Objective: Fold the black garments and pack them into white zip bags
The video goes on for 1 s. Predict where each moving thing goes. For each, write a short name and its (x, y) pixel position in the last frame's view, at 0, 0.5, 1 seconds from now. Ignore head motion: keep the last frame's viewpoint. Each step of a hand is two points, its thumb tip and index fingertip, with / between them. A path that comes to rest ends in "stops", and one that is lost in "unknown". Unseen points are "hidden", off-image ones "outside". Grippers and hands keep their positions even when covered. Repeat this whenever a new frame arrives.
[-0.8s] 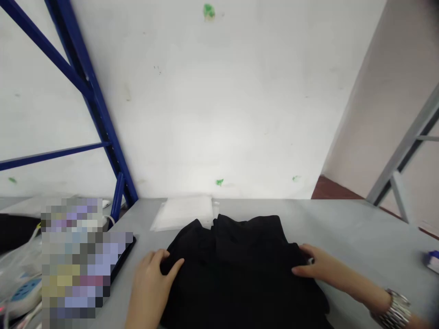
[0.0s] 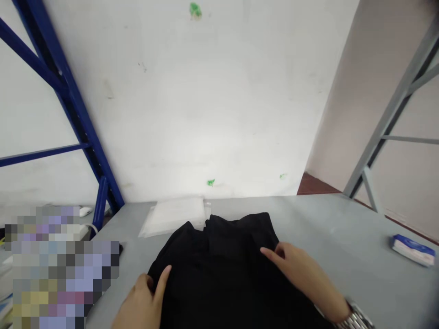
black garment: (216, 272) (211, 274) (207, 275)
left hand: (161, 279)/(159, 285) (175, 263)/(160, 262) (176, 262)/(161, 268)
right hand: (261, 245)/(273, 260) (257, 250)/(255, 254) (241, 251)/(251, 268)

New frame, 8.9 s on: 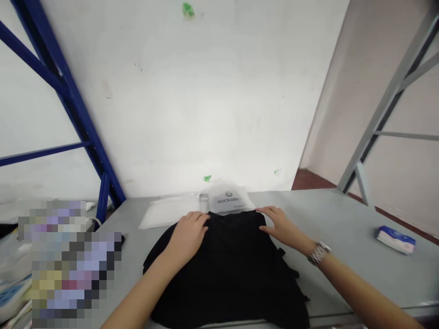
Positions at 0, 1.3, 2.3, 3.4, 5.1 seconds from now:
black garment: (225, 265) (219, 268) (204, 271) (198, 266) (244, 265)
left hand: (204, 228)/(206, 221) (161, 253)/(152, 261) (166, 255)/(165, 246) (173, 264)/(172, 252) (186, 221)/(186, 214)
right hand: (262, 227)/(258, 215) (265, 251)/(265, 245) (245, 259)/(252, 268) (220, 245)/(217, 240) (238, 252)/(227, 264)

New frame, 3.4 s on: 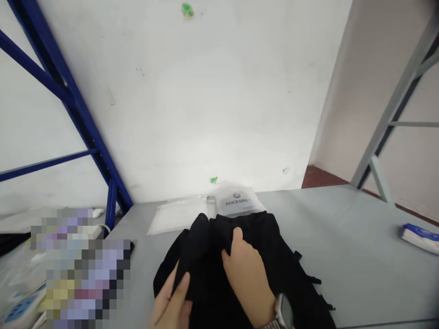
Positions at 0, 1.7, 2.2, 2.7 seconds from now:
black garment: (209, 270) (259, 265) hidden hidden
white zip bag: (180, 215) (184, 213) (193, 245) (190, 246)
left hand: (186, 271)/(184, 257) (195, 224)/(194, 217) (173, 231)/(179, 239) (213, 257)/(208, 260)
right hand: (232, 249)/(229, 243) (253, 256)/(241, 268) unknown

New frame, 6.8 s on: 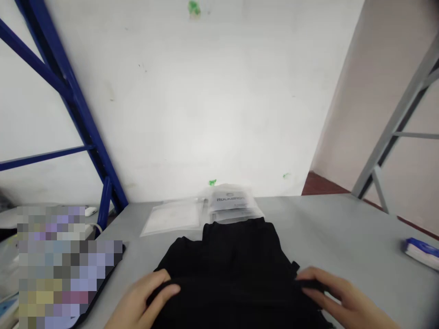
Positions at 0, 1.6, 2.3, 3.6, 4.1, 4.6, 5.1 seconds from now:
black garment: (230, 279) (228, 280) (214, 285) (206, 289) (217, 280) (235, 293) (242, 293)
left hand: (176, 281)/(173, 293) (165, 273)/(160, 272) (167, 275)/(161, 262) (177, 280)/(182, 264) (208, 289)/(207, 268) (189, 274)/(199, 276) (188, 225)/(187, 220)

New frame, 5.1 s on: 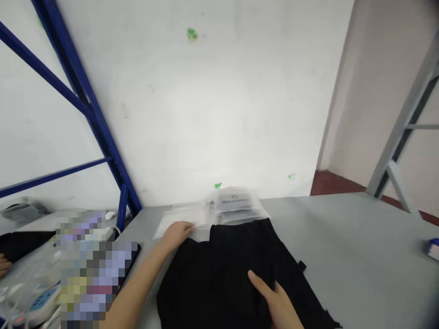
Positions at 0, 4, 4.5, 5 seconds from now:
black garment: hidden (228, 263) (228, 263) (234, 281)
white zip bag: (183, 220) (235, 195) stops
right hand: (253, 266)/(250, 261) (247, 181)/(248, 181) (269, 297)/(262, 285) (301, 277)/(298, 281)

